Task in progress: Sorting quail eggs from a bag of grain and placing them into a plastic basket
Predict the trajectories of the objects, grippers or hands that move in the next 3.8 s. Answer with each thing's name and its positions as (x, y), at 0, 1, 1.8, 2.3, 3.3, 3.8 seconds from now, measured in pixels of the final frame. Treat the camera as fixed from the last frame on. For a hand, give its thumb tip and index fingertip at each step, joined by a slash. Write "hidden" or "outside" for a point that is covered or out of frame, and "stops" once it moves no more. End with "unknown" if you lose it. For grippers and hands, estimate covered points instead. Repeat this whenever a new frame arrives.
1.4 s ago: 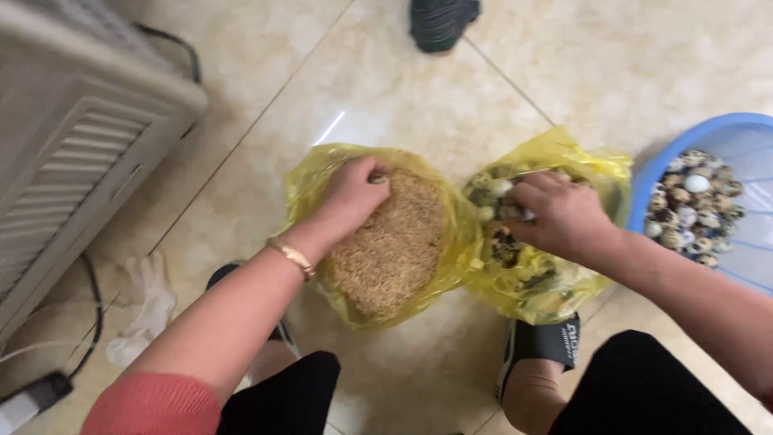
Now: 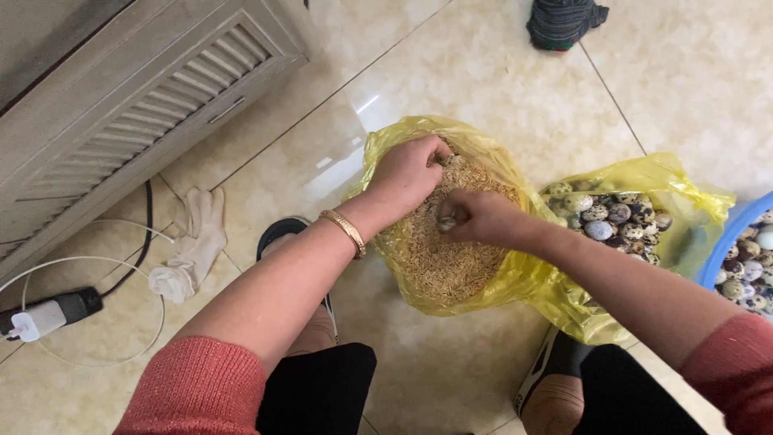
yellow plastic bag of grain: (449, 217) (442, 203) (439, 200) (442, 200) (428, 206) (428, 206)
speckled quail egg: (447, 222) (477, 198) (477, 198) hidden hidden hidden
pale speckled quail egg: hidden hidden hidden (460, 167) (444, 171) (437, 173)
left hand: (436, 170)/(449, 157) (468, 276)/(440, 276) (452, 290)/(472, 293) (454, 290)/(469, 284) (410, 170)/(420, 165) (404, 142)/(410, 157)
right hand: (451, 244)/(445, 218) (627, 225)/(615, 192) (480, 156)/(464, 128) (463, 204)/(454, 201) (431, 181)/(432, 156) (438, 189)/(438, 165)

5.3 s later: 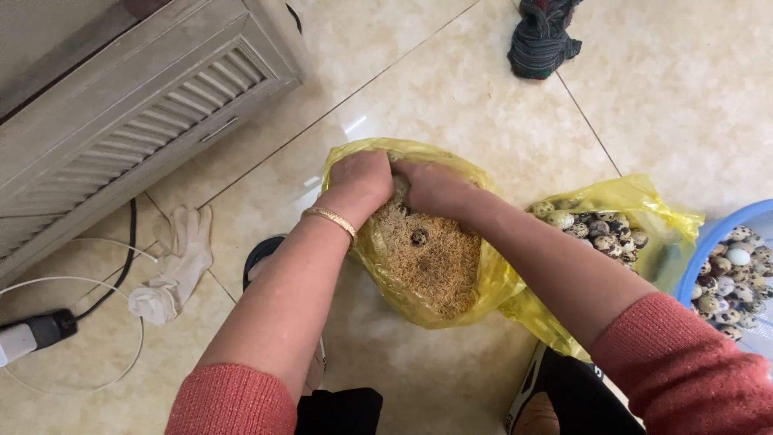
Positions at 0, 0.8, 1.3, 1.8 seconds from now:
pale speckled quail egg: (400, 185) (402, 155) hidden hidden
left hand: (375, 168)/(379, 179) (402, 171)/(398, 166) (402, 158)/(408, 163) (400, 151)/(406, 165)
right hand: (411, 190)/(389, 167) (431, 211)/(425, 197) (424, 219)/(420, 215) (439, 216)/(440, 226)

